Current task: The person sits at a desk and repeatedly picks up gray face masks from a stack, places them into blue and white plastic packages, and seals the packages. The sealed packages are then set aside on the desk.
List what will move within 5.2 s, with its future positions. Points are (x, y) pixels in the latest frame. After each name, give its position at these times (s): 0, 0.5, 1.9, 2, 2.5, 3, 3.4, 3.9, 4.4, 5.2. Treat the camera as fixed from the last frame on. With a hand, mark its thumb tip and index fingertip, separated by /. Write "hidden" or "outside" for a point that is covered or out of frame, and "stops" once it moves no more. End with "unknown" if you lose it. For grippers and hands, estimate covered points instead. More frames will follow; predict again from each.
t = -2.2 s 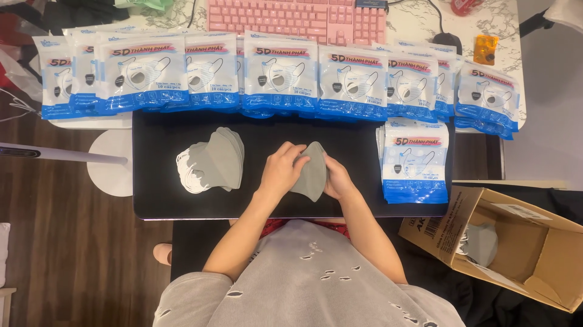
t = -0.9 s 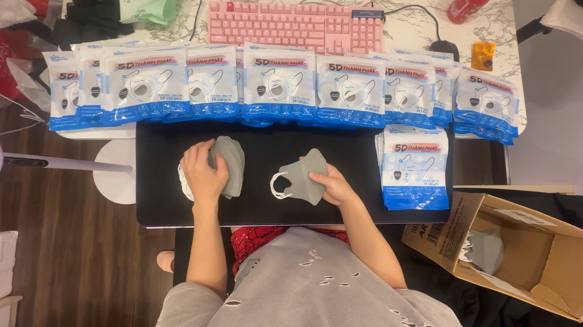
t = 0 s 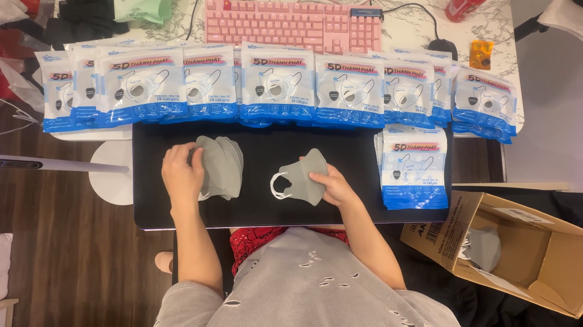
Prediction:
gray face mask: (210, 167) (297, 183) hidden hidden hidden hidden hidden hidden hidden hidden
gray face mask: hidden (220, 169) (220, 169) (220, 169) (220, 169) (219, 167) (222, 169) (308, 180) hidden hidden
left hand: (200, 149)/(195, 147) (299, 167)/(296, 157) (213, 149)/(210, 147) (209, 151)/(205, 147) (214, 157)/(210, 147) (216, 157)/(207, 148) (214, 156)/(214, 147) (308, 163)/(306, 153) (308, 163)/(306, 153) (210, 152)/(213, 145)

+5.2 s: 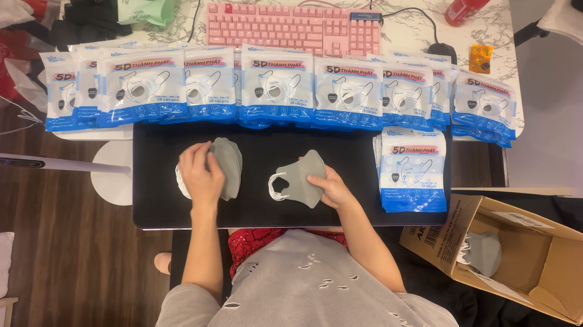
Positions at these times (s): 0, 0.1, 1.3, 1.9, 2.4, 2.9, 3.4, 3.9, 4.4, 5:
bunch of gray face masks: (302, 180) (302, 180) (302, 178) (310, 177) (307, 179) (307, 178) (306, 167) stops
gray face mask: (221, 169) (221, 169) (216, 167) (287, 179) (307, 178) hidden hidden hidden hidden hidden
gray face mask: hidden hidden hidden (214, 168) (214, 168) (214, 168) (214, 168) (214, 168) (214, 168) (228, 168)
left hand: (208, 153)/(211, 145) (207, 156)/(207, 146) (207, 153)/(203, 152) (285, 164)/(282, 155) (307, 160)/(305, 152) (305, 163)/(303, 152) (253, 155)/(257, 145) (214, 151)/(212, 145) (212, 150)/(209, 144) (218, 151)/(222, 145)
right hand: (304, 176)/(302, 165) (305, 175)/(303, 165) (308, 176)/(304, 165) (308, 174)/(304, 164) (315, 169)/(306, 164) (305, 174)/(303, 165) (310, 164)/(307, 152) stops

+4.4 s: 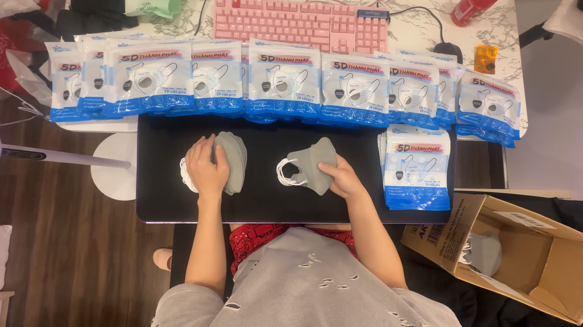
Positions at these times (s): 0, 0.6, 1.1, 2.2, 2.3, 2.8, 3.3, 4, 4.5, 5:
gray face mask: (224, 163) (236, 162) (319, 168) hidden hidden hidden hidden hidden hidden hidden
gray face mask: hidden hidden (223, 161) (223, 161) (223, 161) (223, 161) (228, 160) (253, 155) (320, 164) hidden
left hand: (218, 145)/(215, 139) (225, 145)/(230, 139) (315, 148)/(316, 142) (278, 168)/(283, 151) (270, 163)/(274, 151) (210, 147)/(213, 139) (225, 150)/(217, 144) (239, 145)/(236, 140) (319, 149)/(315, 143) (320, 146)/(315, 141)
right hand: (318, 163)/(314, 150) (318, 163)/(314, 150) (320, 163)/(315, 155) (319, 165)/(314, 150) (319, 165)/(315, 151) (319, 164)/(315, 151) (318, 164)/(314, 151) (319, 164)/(315, 151) (317, 165)/(315, 153) (329, 158)/(321, 151)

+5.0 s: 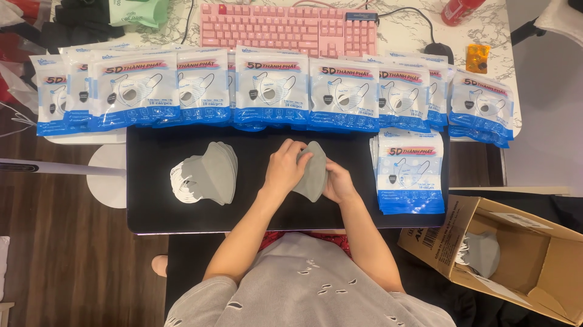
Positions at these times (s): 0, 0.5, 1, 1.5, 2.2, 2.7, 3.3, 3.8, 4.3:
gray face mask: (209, 174) (209, 174) (209, 174) (209, 174) (209, 174) (214, 171) (307, 174) hidden hidden
left hand: (310, 153)/(305, 148) (310, 157)/(303, 149) (214, 150)/(209, 146) (216, 154)/(208, 148) (208, 152)/(206, 149) (205, 154)/(203, 151) (313, 155)/(309, 150) (314, 149)/(307, 144) (315, 151)/(306, 146)
right hand: (320, 164)/(312, 157) (307, 172)/(305, 158) (307, 171)/(305, 156) (308, 171)/(306, 155) (308, 171)/(305, 155) (308, 171)/(306, 156) (307, 174)/(306, 160) (325, 162)/(313, 155) (307, 175)/(305, 158)

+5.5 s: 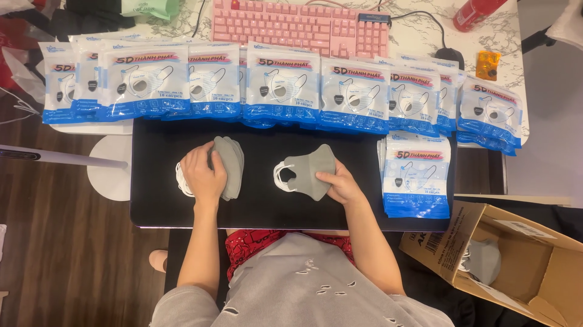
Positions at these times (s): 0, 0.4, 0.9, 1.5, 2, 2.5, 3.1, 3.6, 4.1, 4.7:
blue and white plastic package: (416, 177) (416, 177) (416, 177) (416, 177) (416, 177) (416, 177) (416, 177) (416, 177) (423, 175) (351, 168)
gray face mask: (222, 169) (222, 169) (222, 169) (222, 169) (219, 172) (313, 173) hidden hidden hidden hidden
left hand: (214, 151)/(214, 145) (212, 152)/(212, 145) (212, 152)/(209, 146) (211, 152)/(208, 147) (215, 166)/(210, 165) (310, 160)/(312, 149) (310, 157)/(309, 148) (396, 184)/(400, 162) (403, 179)/(397, 170) (323, 156)/(335, 153)
right hand: (316, 175)/(315, 156) (316, 175)/(314, 156) (317, 175)/(314, 156) (317, 174)/(314, 156) (317, 174)/(314, 155) (315, 174)/(315, 157) (317, 172)/(313, 154) (314, 168)/(314, 153) (313, 171)/(314, 158) (336, 169)/(332, 153)

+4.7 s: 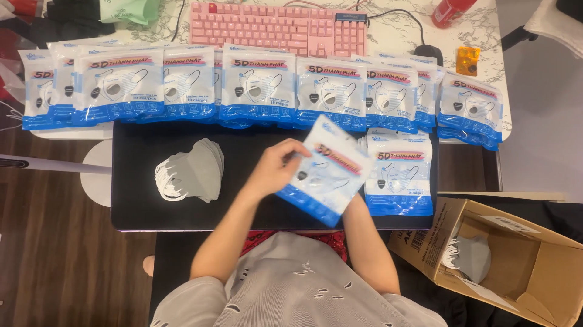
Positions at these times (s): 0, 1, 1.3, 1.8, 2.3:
bunch of gray face masks: hidden (310, 190) (304, 193) (280, 246) (307, 186)
blue and white plastic package: (325, 171) (267, 167) (261, 177) (254, 176) (266, 168)
left hand: (298, 160)/(308, 156) (282, 187)/(284, 169) (287, 188)/(285, 182) (272, 194)/(281, 188) (284, 188)/(297, 167)
right hand: (313, 172)/(310, 156) (315, 191)/(313, 183) (305, 194)/(303, 186) (304, 239)/(296, 231) (295, 191)/(307, 185)

